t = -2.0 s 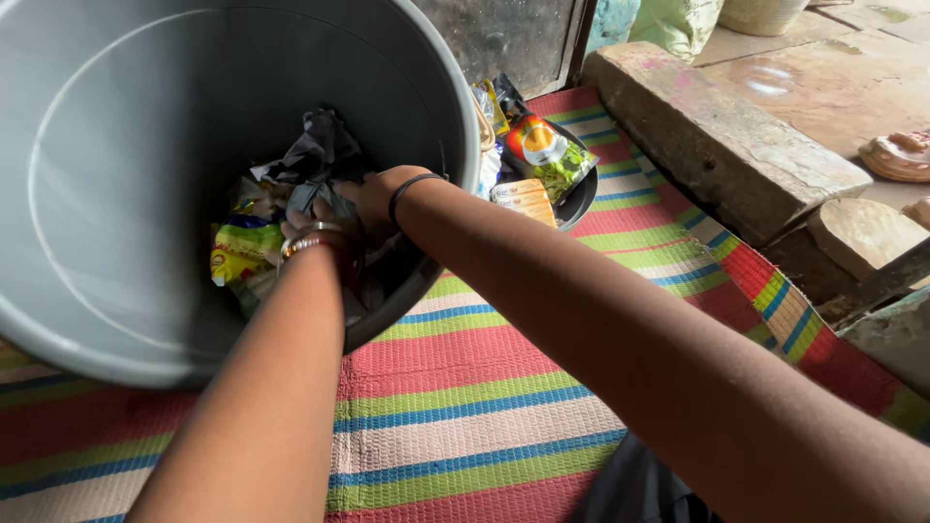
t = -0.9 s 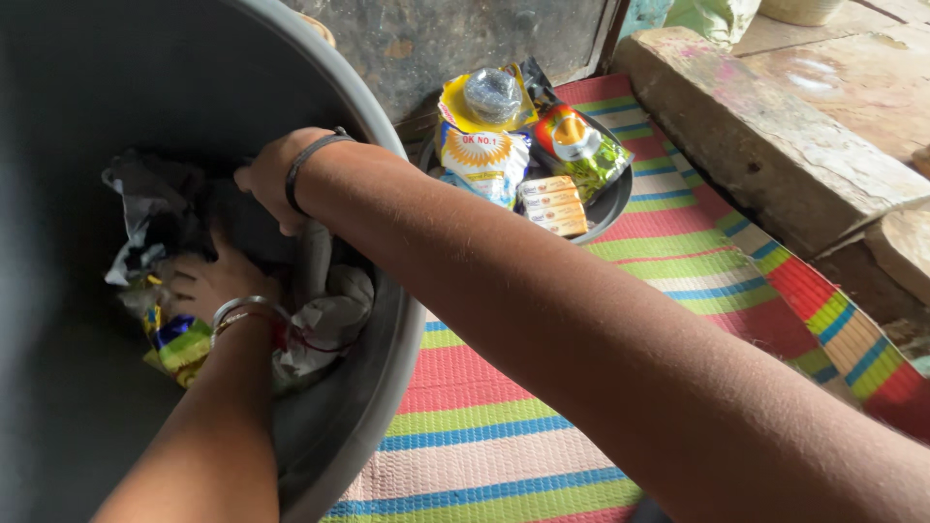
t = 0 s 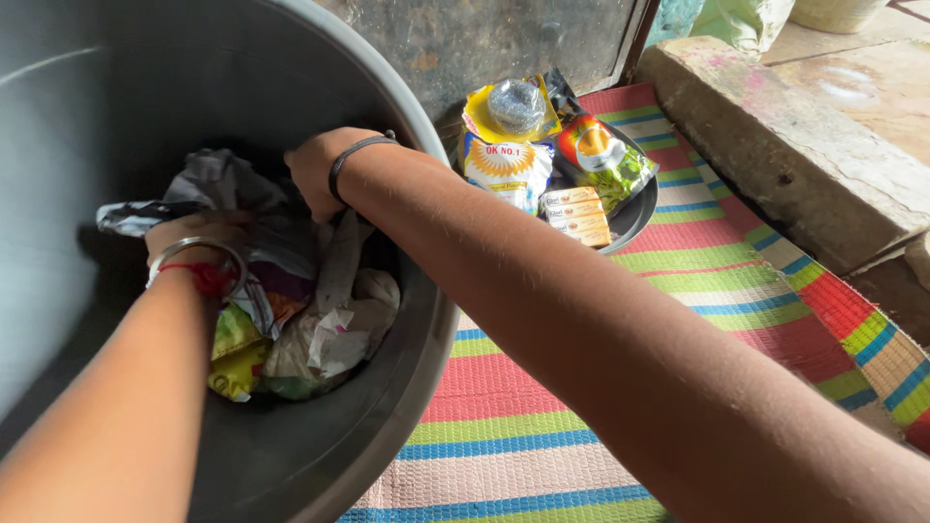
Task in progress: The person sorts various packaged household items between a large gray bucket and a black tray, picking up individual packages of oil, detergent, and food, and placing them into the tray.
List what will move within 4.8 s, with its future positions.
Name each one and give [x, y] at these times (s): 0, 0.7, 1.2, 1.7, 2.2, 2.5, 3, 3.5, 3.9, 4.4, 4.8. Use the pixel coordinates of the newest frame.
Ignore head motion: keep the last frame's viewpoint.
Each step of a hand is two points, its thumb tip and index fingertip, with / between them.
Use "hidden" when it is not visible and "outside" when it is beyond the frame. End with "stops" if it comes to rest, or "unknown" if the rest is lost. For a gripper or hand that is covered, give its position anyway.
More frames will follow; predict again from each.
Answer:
large gray plastic bucket: [203, 261] [239, 236] [252, 205] [258, 183] [240, 171] [231, 169] [262, 131] [255, 135] [246, 147] [241, 194] [241, 194]
knotted gray plastic bag: [240, 232] [259, 127] [298, 79] [322, 56] [289, 74] [266, 63] [366, 79] [355, 10] outside outside outside
left hand: [229, 250]/[251, 226] [252, 109]/[253, 96] [289, 31]/[303, 19] [354, 153]/[342, 59] [268, 38]/[279, 23] [259, 39]/[266, 24] [358, 56]/[361, 48] [340, 6]/outside outside outside outside
right hand: [327, 218]/[306, 164] [290, 197]/[286, 96] [318, 76]/[345, 55] [356, 47]/[375, 40] [308, 13]/[327, 26] [299, 19]/[306, 22] [410, 54]/[417, 61] [396, 6]/[406, 30] outside/[411, 4] outside outside

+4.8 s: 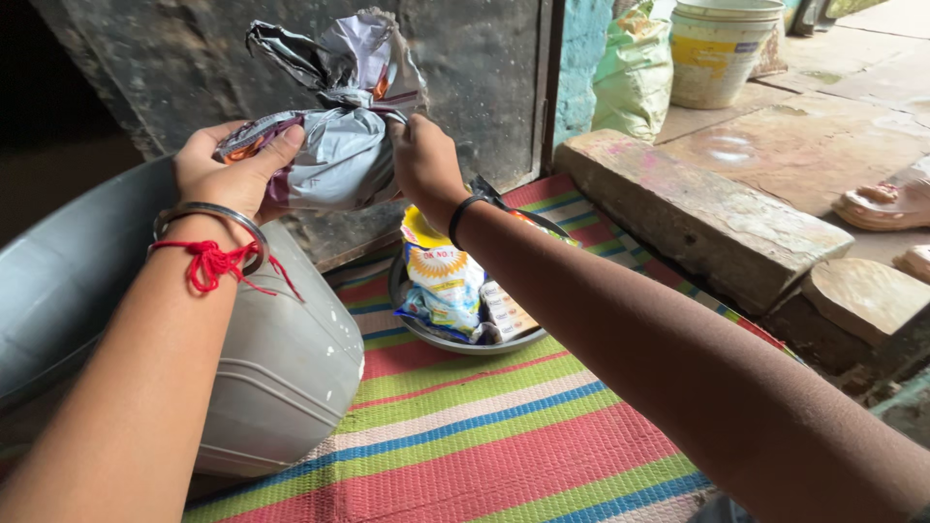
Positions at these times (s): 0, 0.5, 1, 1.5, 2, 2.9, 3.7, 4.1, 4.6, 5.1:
knotted gray plastic bag: [334, 131] [447, 165] [502, 190] [530, 191] [526, 224] [515, 227] [511, 234] [507, 231] [513, 229] [489, 226]
left hand: [300, 132]/[257, 126] [413, 165]/[378, 161] [466, 194]/[449, 189] [494, 191]/[481, 182] [499, 246]/[480, 239] [489, 232]/[461, 212] [474, 223]/[473, 212] [475, 222]/[475, 210] [499, 274]/[491, 217] [497, 278]/[480, 215]
right hand: [394, 122]/[401, 142] [481, 157]/[491, 174] [527, 177]/[529, 184] [554, 195]/[552, 187] [554, 228]/[546, 220] [524, 262]/[533, 237] [509, 279]/[500, 247] [495, 283]/[494, 250] [504, 269]/[504, 226] [515, 265]/[519, 227]

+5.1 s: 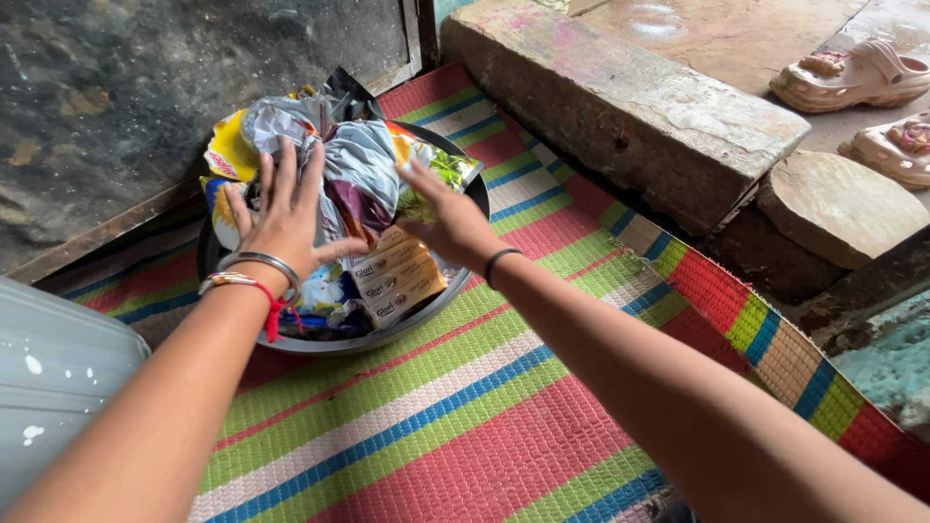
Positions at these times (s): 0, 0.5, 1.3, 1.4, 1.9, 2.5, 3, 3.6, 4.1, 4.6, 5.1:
large gray plastic bucket: [51, 378] [51, 378] outside outside outside outside outside outside outside outside outside
left hand: [364, 258]/[315, 148] outside/[115, 56] outside outside outside outside outside outside outside outside outside
right hand: [396, 231]/[393, 163] [436, 121]/[396, 132] outside outside unknown

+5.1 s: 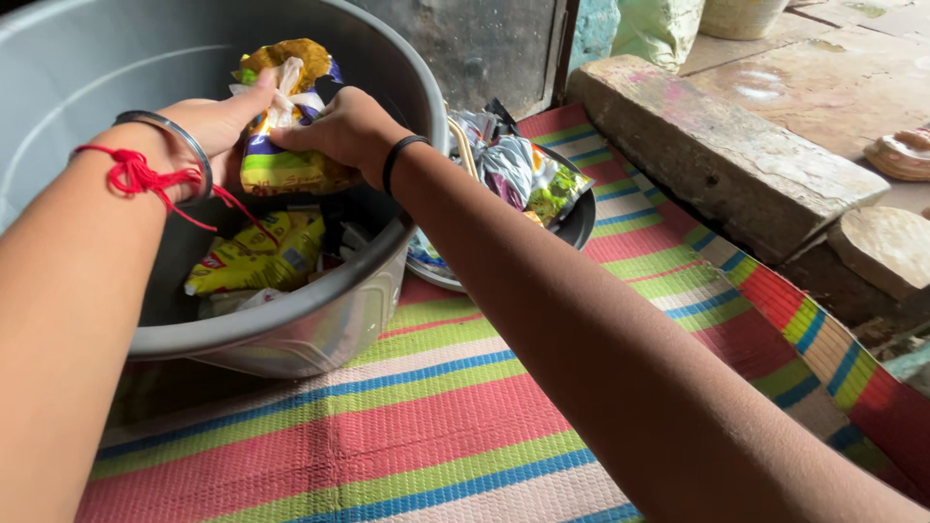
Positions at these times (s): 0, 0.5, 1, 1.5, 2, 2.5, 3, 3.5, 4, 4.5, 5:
large gray plastic bucket: [225, 196] [234, 217] stops
blue and green packet tied with clear plastic: [291, 123] [237, 42] [230, 33] [245, 30] [258, 16] [261, 20] [282, 32] [410, 71] [513, 89] [549, 146] [552, 174]
left hand: [280, 88]/[286, 147] [208, 28]/[223, 62] outside/[186, 58] outside outside/[216, 10] outside/[199, 4] outside/[223, 18] [376, 21]/[353, 28] [492, 51]/[469, 54] [528, 116]/[507, 121] [530, 152]/[514, 158]
right hand: [273, 141]/[308, 149] [270, 71]/[294, 64] [265, 17]/[290, 26] [326, 7]/[352, 4] outside outside [365, 12]/[388, 11] [478, 95]/[461, 93] [560, 119]/[542, 120] [585, 167]/[571, 166] [589, 193]/[574, 192]

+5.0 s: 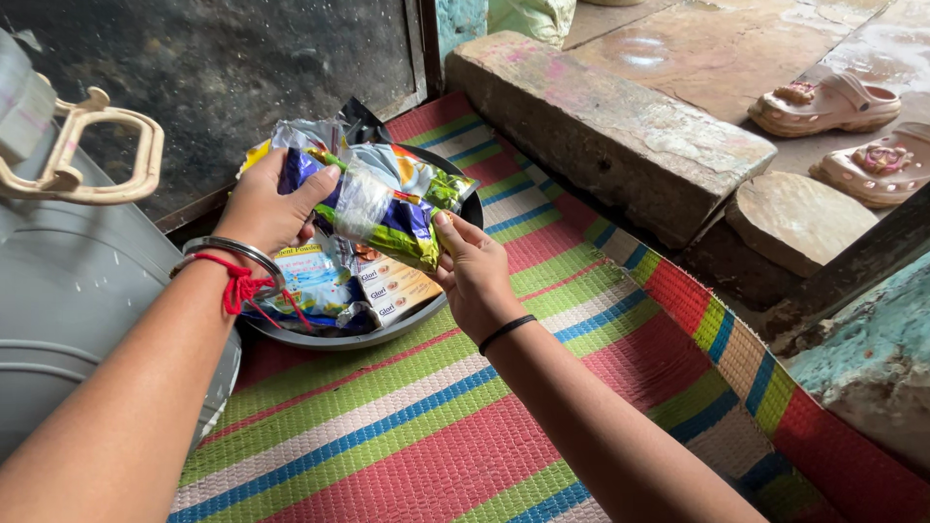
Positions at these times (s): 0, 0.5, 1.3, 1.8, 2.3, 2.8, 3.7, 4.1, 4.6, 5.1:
blue and green packet tied with clear plastic: [360, 206] [374, 293] [344, 284] [334, 293] [328, 292] [334, 294] [334, 296] [337, 296] [302, 315] [302, 315]
left hand: [335, 172]/[321, 181] [354, 278]/[341, 282] [336, 271]/[298, 279] [318, 286]/[274, 287] [279, 313]/[269, 296] [286, 312]/[287, 281] [288, 330]/[287, 285] [310, 319]/[300, 288] [364, 328]/[329, 279] [334, 310]/[309, 251]
right hand: [445, 216]/[432, 214] [436, 273]/[440, 264] [395, 312]/[424, 249] [390, 316]/[401, 261] [387, 314]/[394, 262] [382, 315]/[375, 272] [391, 316]/[379, 272] [389, 316]/[377, 269] [372, 342]/[360, 280] [336, 329]/[323, 265]

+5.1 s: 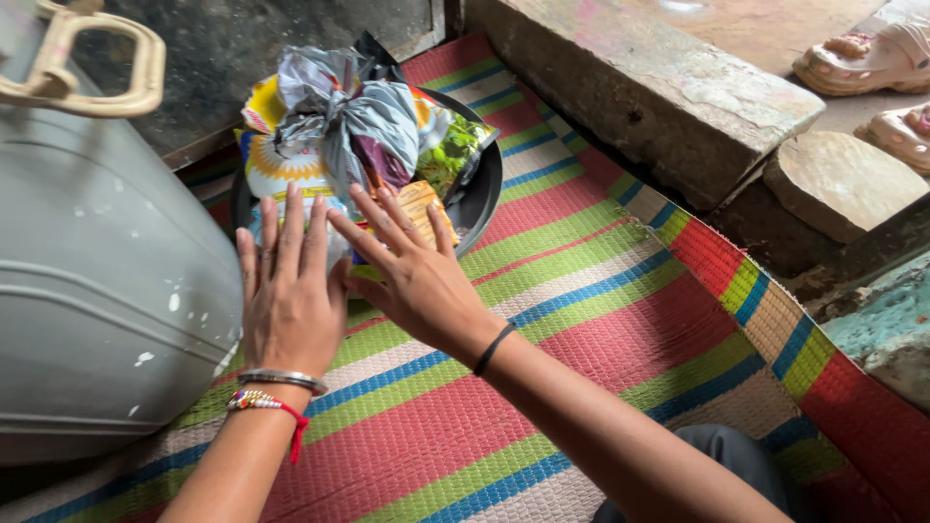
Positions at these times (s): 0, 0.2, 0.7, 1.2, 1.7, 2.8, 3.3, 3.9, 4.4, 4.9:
large gray plastic bucket: [102, 261] [102, 261] [102, 261] outside outside outside outside outside outside outside
left hand: [343, 263]/[316, 194] [312, 252]/[286, 186] outside outside outside outside outside outside outside outside
right hand: [345, 283]/[332, 210] [316, 276]/[297, 199] outside unknown

